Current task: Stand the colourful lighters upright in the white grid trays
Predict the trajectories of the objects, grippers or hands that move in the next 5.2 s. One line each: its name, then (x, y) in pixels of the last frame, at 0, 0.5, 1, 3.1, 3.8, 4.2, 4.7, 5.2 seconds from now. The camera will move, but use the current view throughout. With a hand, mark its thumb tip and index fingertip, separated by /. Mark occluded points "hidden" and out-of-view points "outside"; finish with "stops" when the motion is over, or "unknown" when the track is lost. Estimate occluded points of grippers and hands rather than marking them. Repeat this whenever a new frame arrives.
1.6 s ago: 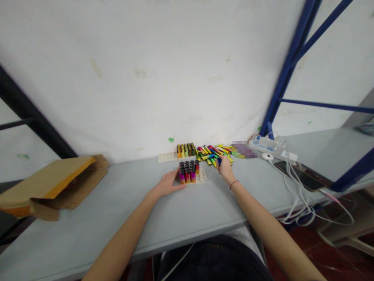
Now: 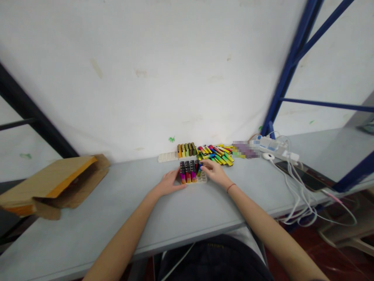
green lighter: hidden hidden (235, 158) (231, 159) (203, 170) (200, 172) stops
right hand: (201, 167)/(200, 163) (219, 155)/(216, 154) (238, 160)/(238, 160) (233, 149)/(226, 160) (205, 167)/(204, 166) (202, 172)/(200, 168) (220, 169)/(226, 166) (221, 159)/(219, 153)

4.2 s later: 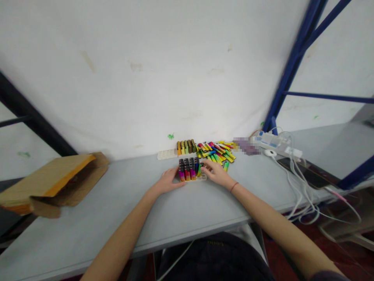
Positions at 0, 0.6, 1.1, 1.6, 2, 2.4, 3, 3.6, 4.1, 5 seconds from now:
green lighter: (226, 166) (224, 168) (222, 160) (224, 160) (224, 159) (224, 160) (224, 160) (200, 172) stops
right hand: (201, 169)/(199, 166) (220, 166)/(226, 163) (221, 156)/(219, 150) (226, 147)/(220, 158) (226, 149)/(222, 160) (225, 151)/(222, 161) (223, 151)/(218, 162) (199, 175)/(197, 171) (198, 175)/(197, 170) (217, 160)/(218, 159)

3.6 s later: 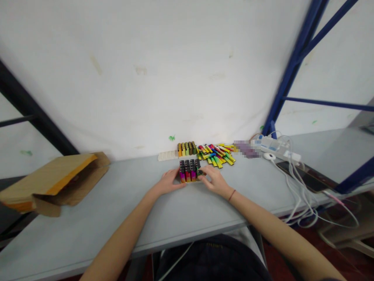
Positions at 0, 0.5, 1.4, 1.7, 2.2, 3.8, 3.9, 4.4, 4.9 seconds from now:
green lighter: hidden hidden (218, 161) (220, 160) (215, 168) hidden (217, 163) (206, 163) (203, 166)
right hand: (200, 177)/(197, 172) (198, 177)/(198, 172) (217, 162)/(219, 162) (217, 160)/(215, 157) (212, 161)/(214, 163) unknown

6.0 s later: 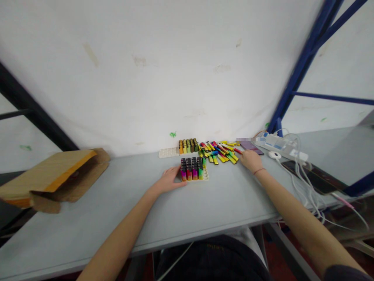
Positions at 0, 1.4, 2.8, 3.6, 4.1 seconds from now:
red lighter: (239, 151) (220, 161) (209, 161) (204, 165) (204, 165)
right hand: (243, 156)/(243, 157) (219, 151)/(219, 163) (208, 159)/(214, 164) (212, 159)/(210, 158) (234, 157)/(232, 156)

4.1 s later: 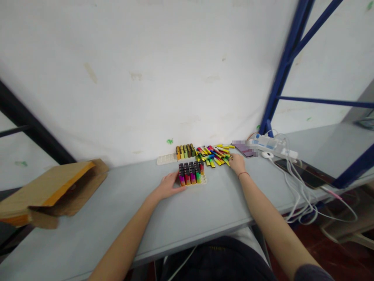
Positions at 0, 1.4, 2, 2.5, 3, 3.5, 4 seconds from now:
green lighter: (231, 158) (220, 161) (218, 162) (215, 161) (205, 169) stops
right hand: (230, 159)/(228, 158) (220, 153)/(218, 164) (220, 152)/(218, 165) (213, 154)/(213, 160) (205, 167)/(205, 166) (203, 171)/(204, 168) (228, 157)/(226, 156)

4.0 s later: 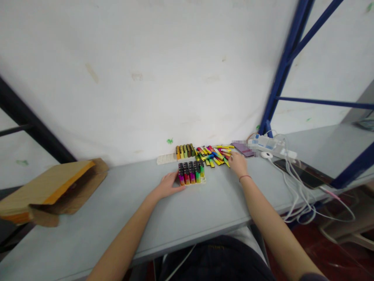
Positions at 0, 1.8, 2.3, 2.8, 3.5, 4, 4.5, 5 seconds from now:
red lighter: (231, 159) (221, 162) (218, 161) (218, 163) (208, 164) (201, 172) stops
green lighter: hidden hidden hidden hidden hidden (228, 165) (224, 160) (228, 156)
right hand: (228, 157)/(226, 156) (221, 151)/(219, 162) (217, 154)/(217, 163) (217, 154)/(217, 164) (206, 168)/(207, 166) (200, 174)/(202, 173) (219, 161)/(218, 162) (227, 161)/(228, 156)

